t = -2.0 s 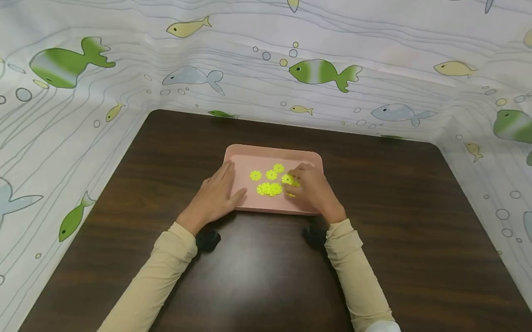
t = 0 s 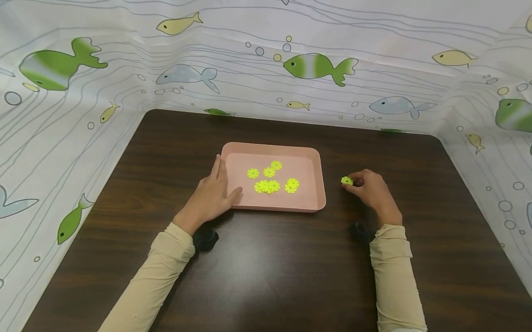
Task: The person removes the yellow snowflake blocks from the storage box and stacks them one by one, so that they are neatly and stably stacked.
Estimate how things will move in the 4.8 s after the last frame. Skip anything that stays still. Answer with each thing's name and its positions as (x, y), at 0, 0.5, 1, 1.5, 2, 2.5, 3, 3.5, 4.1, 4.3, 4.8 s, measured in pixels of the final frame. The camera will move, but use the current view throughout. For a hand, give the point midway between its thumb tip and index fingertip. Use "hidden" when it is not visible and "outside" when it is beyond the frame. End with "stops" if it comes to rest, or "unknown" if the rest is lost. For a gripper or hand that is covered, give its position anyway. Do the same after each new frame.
yellow snowflake block: (274, 186) (274, 186) (274, 186) (272, 186) (273, 185) (275, 183) (302, 170) (354, 170) (347, 179) stops
right hand: (345, 182) (329, 169) (272, 181) (268, 189) (269, 189) (271, 186) (299, 174) (352, 174) (345, 182) stops

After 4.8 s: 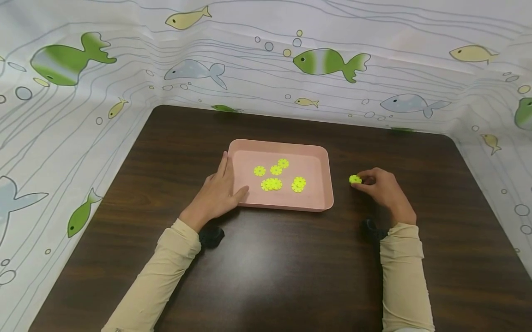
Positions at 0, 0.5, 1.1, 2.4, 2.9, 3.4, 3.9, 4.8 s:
yellow snowflake block: (277, 184) (277, 184) (277, 184) (276, 183) (277, 183) (303, 174) (362, 177) (356, 178)
right hand: (354, 182) (353, 181) (310, 166) (270, 187) (272, 184) (298, 177) (360, 178) (354, 181)

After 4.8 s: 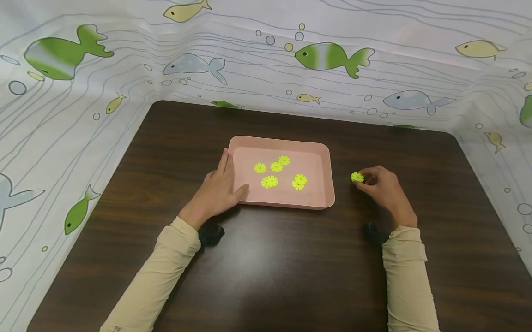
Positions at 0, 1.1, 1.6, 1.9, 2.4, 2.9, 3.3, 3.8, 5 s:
yellow snowflake block: (272, 181) (272, 181) (272, 181) (272, 181) (271, 181) (272, 181) (272, 179) (272, 179) (356, 169)
right hand: (356, 179) (340, 169) (276, 174) (265, 185) (265, 185) (265, 185) (266, 183) (267, 183) (354, 171)

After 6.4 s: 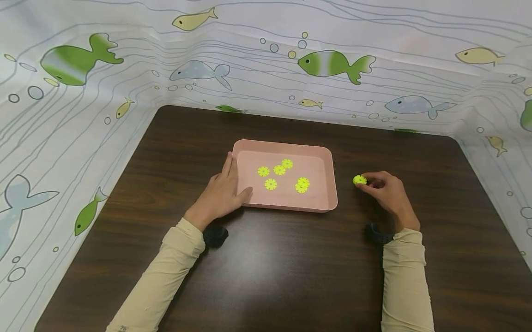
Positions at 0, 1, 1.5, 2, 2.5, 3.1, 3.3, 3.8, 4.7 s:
yellow snowflake block: (271, 184) (271, 184) (271, 184) (271, 184) (270, 184) (271, 184) (271, 184) (278, 178) (350, 170)
right hand: (359, 182) (359, 177) (312, 168) (265, 184) (264, 186) (264, 187) (265, 187) (273, 182) (347, 171)

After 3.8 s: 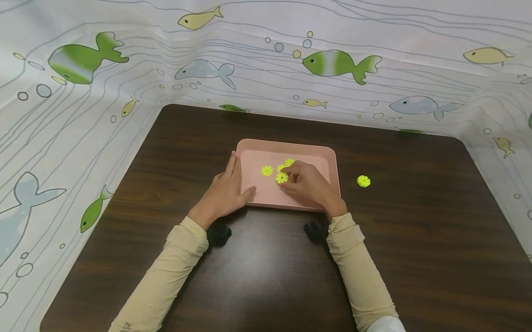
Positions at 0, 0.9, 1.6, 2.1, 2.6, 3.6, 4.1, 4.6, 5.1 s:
yellow snowflake block: (282, 178) (354, 170) (368, 178) (366, 179) stops
right hand: (276, 181) (351, 171) (367, 179) (364, 181) (364, 181) (297, 178) (301, 183) stops

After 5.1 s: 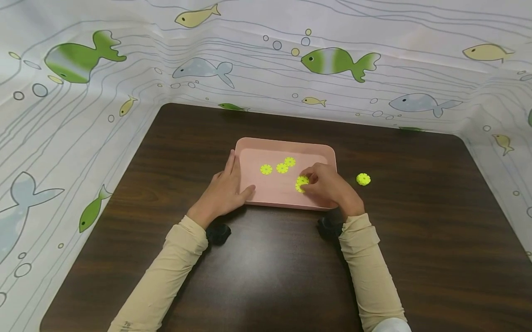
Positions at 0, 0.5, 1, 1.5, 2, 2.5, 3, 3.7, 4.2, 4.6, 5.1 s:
yellow snowflake block: (303, 181) (302, 182) (300, 181) (307, 169) (348, 168) (373, 175) (367, 177) (365, 177) (363, 177) (363, 177) hidden
right hand: (297, 184) (297, 184) (296, 183) (302, 173) (347, 170) (372, 177) (366, 179) (364, 179) (363, 180) (366, 176) (325, 162)

